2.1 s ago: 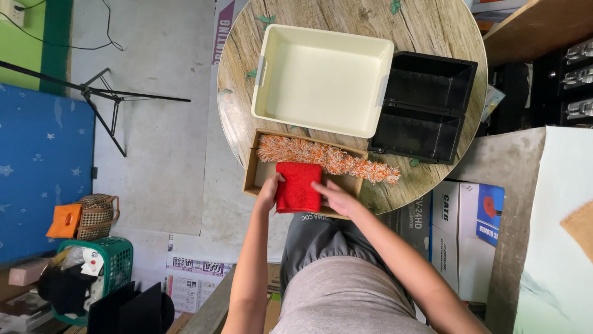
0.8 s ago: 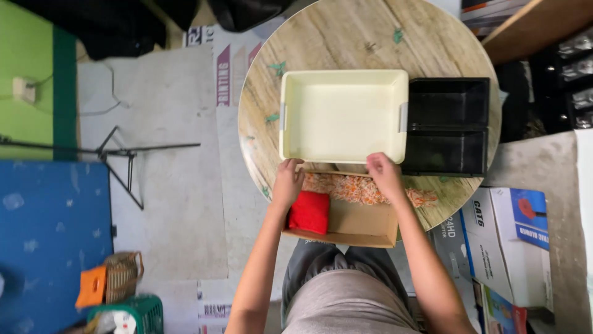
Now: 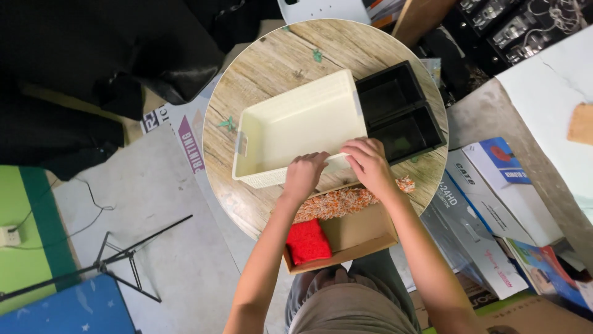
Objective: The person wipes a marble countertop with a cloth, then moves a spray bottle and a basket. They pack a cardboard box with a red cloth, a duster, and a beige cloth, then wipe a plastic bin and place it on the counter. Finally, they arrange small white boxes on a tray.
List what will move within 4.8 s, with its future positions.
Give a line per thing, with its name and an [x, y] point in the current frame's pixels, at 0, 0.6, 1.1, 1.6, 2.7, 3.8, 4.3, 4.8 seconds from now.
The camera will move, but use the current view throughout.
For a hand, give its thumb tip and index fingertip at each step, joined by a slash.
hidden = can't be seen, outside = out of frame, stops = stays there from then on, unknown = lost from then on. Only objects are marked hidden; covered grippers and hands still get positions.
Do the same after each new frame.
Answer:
cream plastic bin: [298, 128] [580, 204] outside outside [530, 245] [540, 264] outside [477, 332]
beige cloth: [582, 123] [582, 123] [582, 123] [582, 123] [514, 171] [516, 297] outside outside
left hand: [326, 165]/[326, 157] [447, 252]/[466, 242] outside [572, 287]/[553, 239] [476, 219]/[478, 206] [481, 258]/[497, 249] [457, 286]/[458, 205] [400, 231]/[403, 185]
right hand: [347, 158]/[344, 149] [562, 292]/[585, 187] outside outside [529, 166]/[531, 168] [508, 310]/[543, 281] outside outside

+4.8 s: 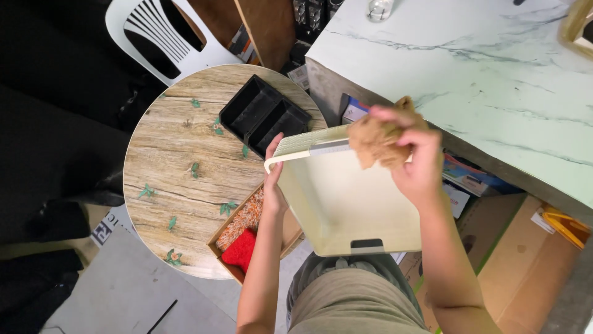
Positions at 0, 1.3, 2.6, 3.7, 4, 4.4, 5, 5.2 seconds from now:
cream plastic bin: [350, 193] [394, 176] [382, 150] [378, 125] [378, 135] [395, 137] [386, 150] [380, 152]
beige cloth: [380, 137] [310, 168] [366, 202] [384, 212] [366, 212] [376, 200] [365, 211] [378, 208]
left hand: [282, 160]/[280, 135] [301, 161]/[304, 144] [279, 168]/[290, 151] [378, 193]/[334, 170] [348, 184]/[334, 165] [364, 199]/[339, 169] [355, 205]/[335, 177] [347, 204]/[324, 178]
right hand: [371, 145]/[403, 137] [314, 175]/[315, 169] [357, 227]/[367, 201] [376, 215]/[379, 207] [361, 215]/[359, 205] [372, 215]/[371, 208] [360, 222]/[359, 217] [377, 217]/[376, 214]

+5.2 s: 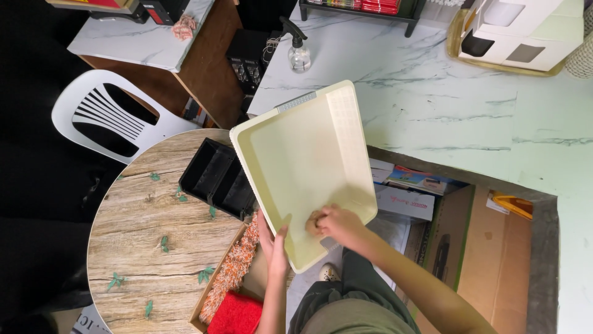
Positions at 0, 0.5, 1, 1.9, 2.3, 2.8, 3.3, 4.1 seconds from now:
cream plastic bin: [305, 172] [335, 192] [318, 177] [325, 187] [315, 174] [313, 166] [301, 149] [298, 170]
beige cloth: [318, 223] [293, 161] [287, 231] [320, 139] [300, 152] [285, 213] [273, 206] [303, 163]
left hand: [285, 227]/[262, 207] [299, 233]/[280, 207] [280, 230]/[277, 210] [284, 239]/[272, 203] [276, 231]/[262, 195] [273, 221]/[256, 185] [262, 211]/[248, 177] [281, 218]/[250, 193]
right hand: [323, 232]/[321, 229] [302, 184]/[296, 169] [308, 239]/[297, 241] [322, 160]/[317, 144] [315, 162]/[305, 151] [301, 225]/[289, 216] [290, 216]/[271, 212] [312, 168]/[307, 155]

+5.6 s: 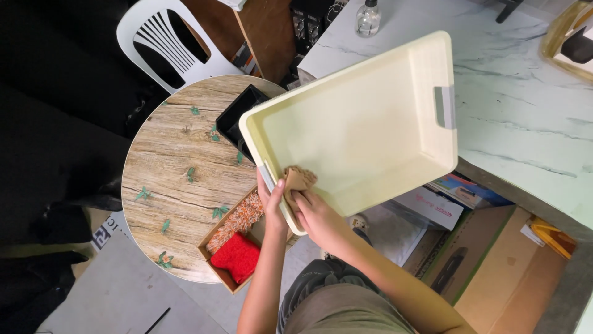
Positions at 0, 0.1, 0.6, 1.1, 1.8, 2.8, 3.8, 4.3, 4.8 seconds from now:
cream plastic bin: [352, 130] [356, 131] [381, 176] [351, 179] [348, 171] [273, 147] [176, 170] [227, 148] [331, 131]
beige cloth: [297, 184] [299, 188] [314, 158] [367, 138] [315, 144] [293, 156] [260, 144] hidden hidden
left hand: [286, 182]/[268, 156] [284, 190]/[271, 166] [315, 205]/[295, 163] [300, 209]/[281, 164] [293, 203]/[277, 160] [251, 191]/[215, 166] [174, 231]/[166, 233] [188, 207]/[198, 206] [260, 147]/[271, 147]
right hand: [297, 212]/[292, 191] [299, 211]/[295, 196] [309, 167]/[312, 152] [389, 132]/[386, 125] [313, 168]/[311, 150] [297, 174]/[294, 159] [266, 139]/[253, 133] [287, 107]/[282, 107] [406, 142]/[400, 133]

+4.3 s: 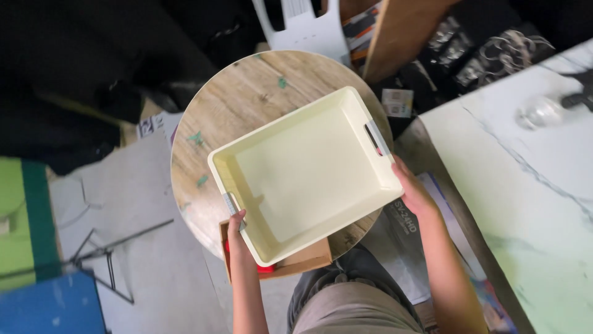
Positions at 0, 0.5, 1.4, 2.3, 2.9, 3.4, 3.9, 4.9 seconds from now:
red folded cloth: [262, 267] [262, 267] [262, 267] [262, 267] [262, 267] [273, 220] [397, 237] outside
cream plastic bin: [306, 174] [430, 229] outside outside stops
shallow cardboard box: [283, 252] [283, 252] [283, 252] [283, 252] [285, 215] [305, 210] [449, 244] outside
orange and white fluffy duster: [292, 276] [292, 276] [292, 276] [292, 276] [292, 276] [313, 192] [576, 316] outside
left hand: [240, 213]/[249, 207] [340, 195]/[350, 194] [527, 263]/[543, 239] [331, 214]/[331, 204] [244, 232]/[230, 224] [251, 219]/[247, 213] [353, 204]/[350, 192] outside
right hand: [393, 164]/[386, 152] [508, 296]/[505, 273] outside [378, 264]/[372, 247] [330, 210]/[338, 205] [356, 214]/[361, 210] [519, 316]/[550, 305] outside

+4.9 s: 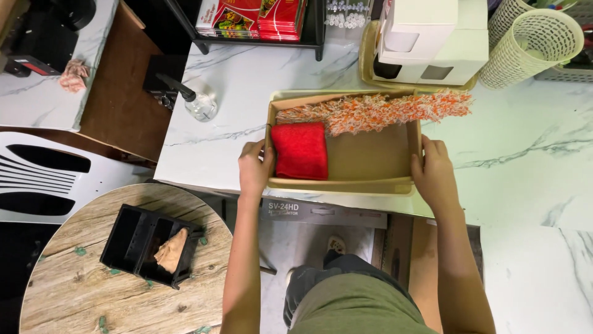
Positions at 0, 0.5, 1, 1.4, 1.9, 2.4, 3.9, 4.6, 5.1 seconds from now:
red folded cloth: [299, 150] [302, 152] [300, 155] [222, 188] [187, 198] [204, 175] [204, 158] [298, 165] [293, 167]
shallow cardboard box: [343, 142] [345, 138] [351, 140] [260, 156] [197, 162] [204, 142] [219, 130] stops
orange and white fluffy duster: [373, 111] [375, 112] [384, 108] [279, 117] [180, 127] [182, 108] stops
left hand: [270, 148]/[267, 141] [275, 153]/[266, 132] [267, 163]/[261, 154] [188, 209]/[184, 201] [181, 229]/[173, 228] [200, 209]/[196, 208] [186, 160]/[184, 152] [256, 166]/[253, 148] [247, 171]/[246, 158]
right hand: [416, 156]/[421, 135] [412, 155]/[418, 135] [432, 154]/[438, 134] [353, 156]/[347, 132] [249, 137]/[247, 116] [242, 102]/[241, 88] [215, 143]/[221, 135] [318, 157]/[322, 149] [309, 179]/[321, 145]

